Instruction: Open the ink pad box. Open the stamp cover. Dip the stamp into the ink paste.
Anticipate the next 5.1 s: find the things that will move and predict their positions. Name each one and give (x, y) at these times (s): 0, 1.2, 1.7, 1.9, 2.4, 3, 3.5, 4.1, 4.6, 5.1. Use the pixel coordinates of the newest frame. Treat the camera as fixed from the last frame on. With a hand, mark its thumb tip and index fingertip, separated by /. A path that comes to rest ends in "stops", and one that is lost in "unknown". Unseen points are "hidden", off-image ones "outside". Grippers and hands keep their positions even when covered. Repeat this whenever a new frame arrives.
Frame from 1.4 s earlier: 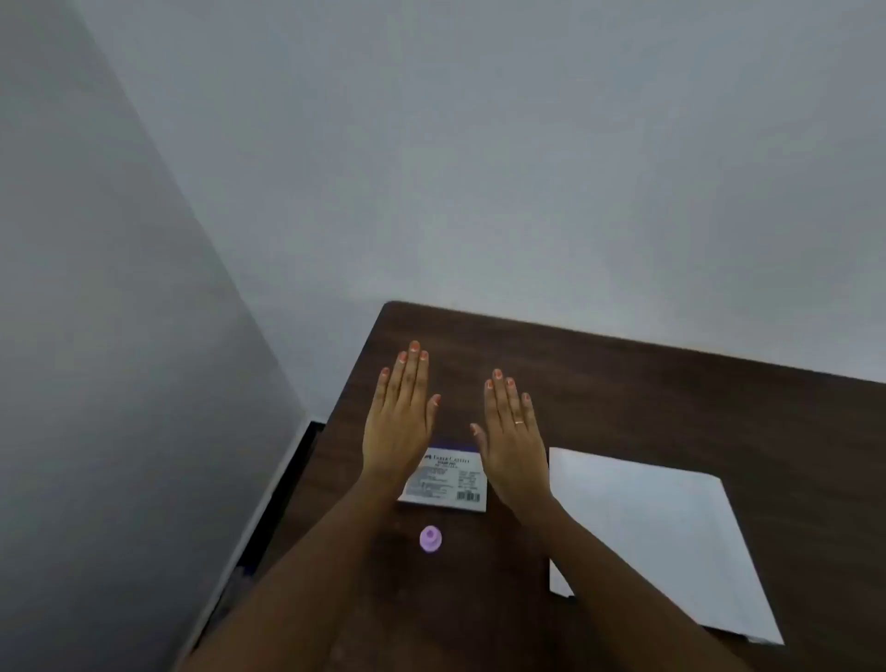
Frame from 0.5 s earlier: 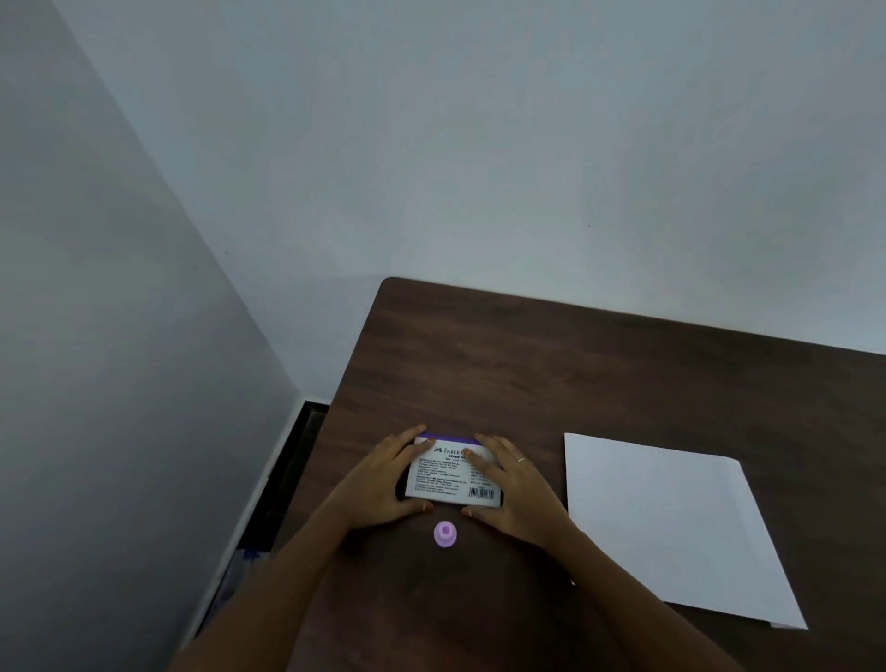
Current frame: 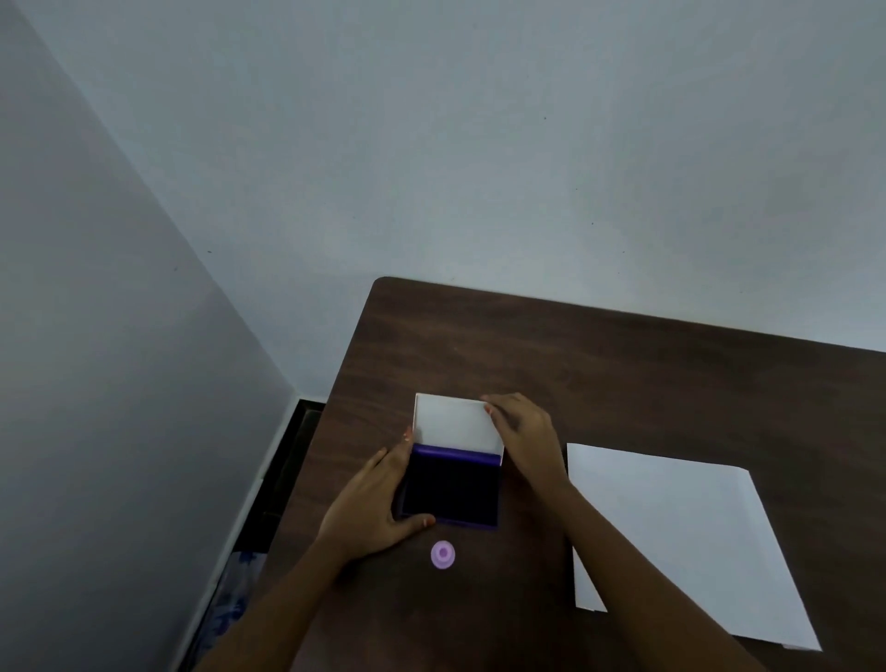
small pink stamp: (443, 554) (442, 555) (456, 530) (465, 515) (487, 501) (501, 486) (470, 474) (428, 470) (427, 472) (458, 446)
round stamp cover with yellow smiley: hidden hidden (441, 541) (448, 526) (436, 521) (443, 556) stops
left hand: (436, 515)/(413, 429) (415, 496)/(423, 469) (445, 555)/(442, 519) (454, 539)/(450, 513) (444, 535)/(439, 508) (462, 563)/(453, 522) (439, 518)/(409, 445) stops
right hand: (489, 411)/(484, 397) (417, 563)/(424, 523) (442, 534)/(451, 518) (452, 525)/(453, 512) (489, 509)/(486, 500) (507, 495)/(493, 476) (466, 475)/(468, 460) (425, 465)/(424, 451) (425, 466)/(424, 452) (458, 448)/(457, 438)

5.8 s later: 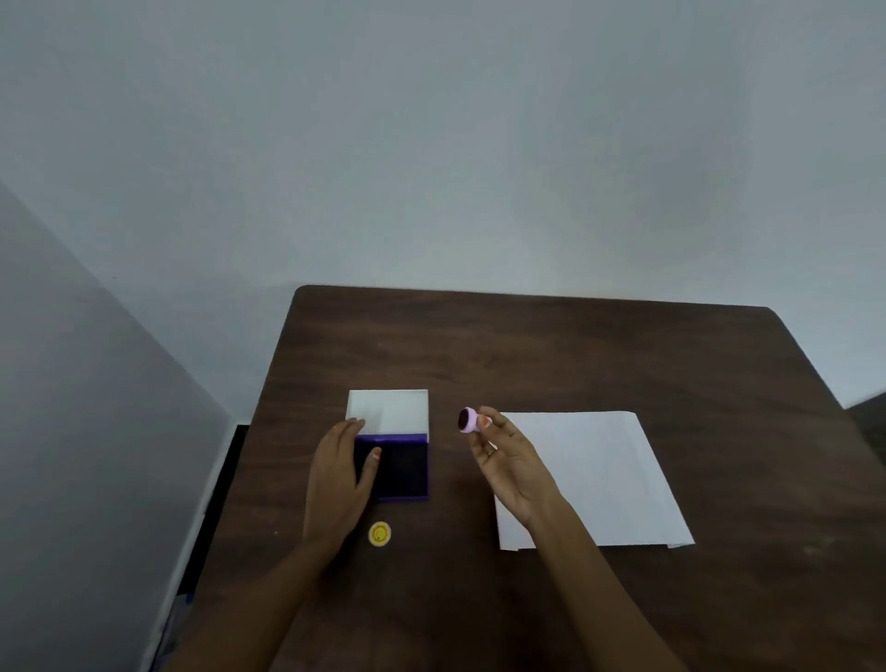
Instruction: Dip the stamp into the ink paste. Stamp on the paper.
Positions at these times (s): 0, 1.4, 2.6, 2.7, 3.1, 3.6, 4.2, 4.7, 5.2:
small pink stamp: (472, 420) (643, 417) (633, 423) (633, 422) (635, 422) (701, 415) (699, 414) (712, 414) (678, 428)
left hand: (373, 451)/(360, 421) (667, 481)/(618, 420) (661, 495)/(617, 439) (661, 492)/(618, 437) (662, 495)/(616, 440) (669, 482)/(613, 416) (668, 482)/(614, 416) (666, 482)/(614, 417) (581, 435)/(552, 393)
right hand: (476, 420)/(475, 409) (641, 416)/(642, 411) (630, 427)/(632, 418) (629, 427)/(632, 417) (632, 428)/(634, 419) (703, 420)/(698, 414) (698, 415)/(690, 412) (712, 416)/(708, 413) (677, 430)/(673, 426)

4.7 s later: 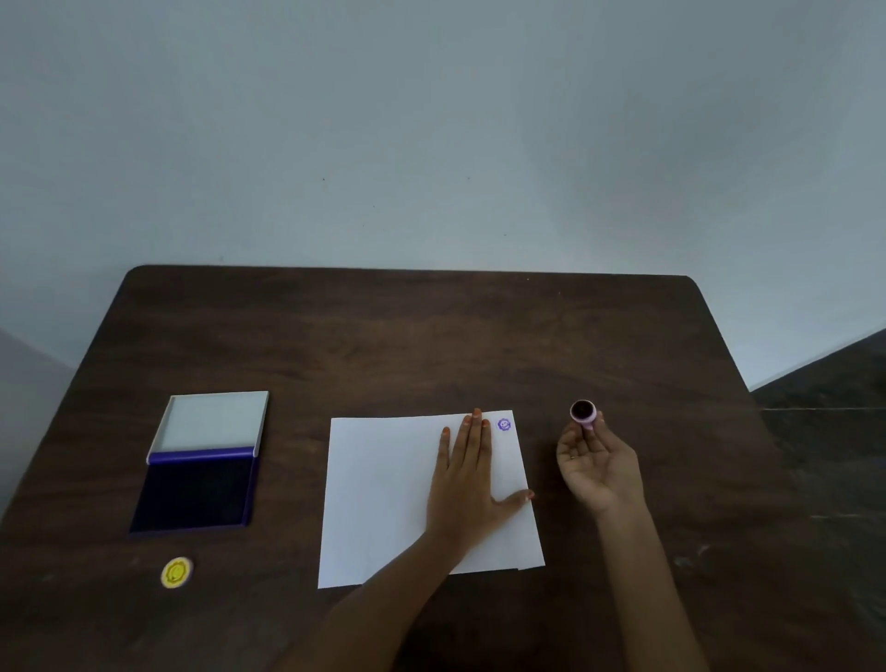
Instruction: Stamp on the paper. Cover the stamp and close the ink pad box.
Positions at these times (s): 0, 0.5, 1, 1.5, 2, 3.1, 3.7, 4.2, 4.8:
small pink stamp: (583, 413) (520, 440) (292, 492) (207, 527) (179, 530) (170, 543) (188, 560) stops
round stamp cover with yellow smiley: (176, 571) (176, 571) (176, 571) (180, 570) (148, 559) (153, 555) hidden hidden hidden
left hand: (531, 490)/(483, 414) (419, 447)/(393, 397) (190, 557)/(164, 510) (188, 573)/(188, 535) (144, 554)/(156, 544) (134, 549)/(147, 531) (88, 536)/(104, 530) (110, 470)/(106, 446) (158, 428)/(155, 408)
right hand: (584, 415)/(578, 412) (522, 441)/(513, 438) (299, 486)/(289, 483) (205, 526)/(205, 511) (172, 534)/(182, 516) (151, 543)/(179, 523) (173, 571)/(183, 548) (217, 452)/(232, 441) (220, 411)/(252, 390)

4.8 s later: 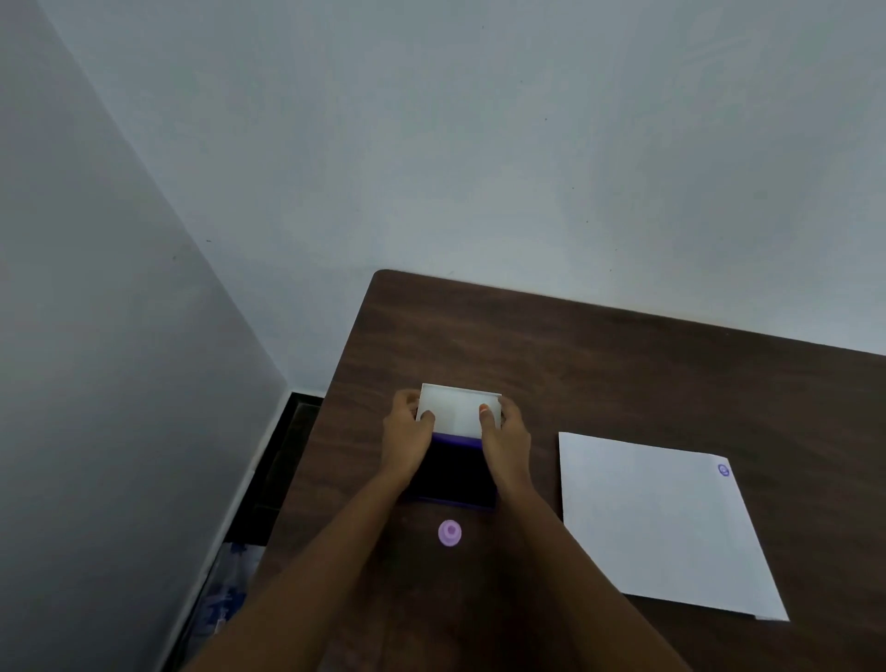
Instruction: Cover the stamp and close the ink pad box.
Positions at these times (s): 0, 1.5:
purple ink pad box with white lid: (457, 442) (456, 471)
left hand: (427, 409)/(419, 391) (419, 479)/(413, 445)
right hand: (484, 405)/(499, 392) (498, 508)/(493, 484)

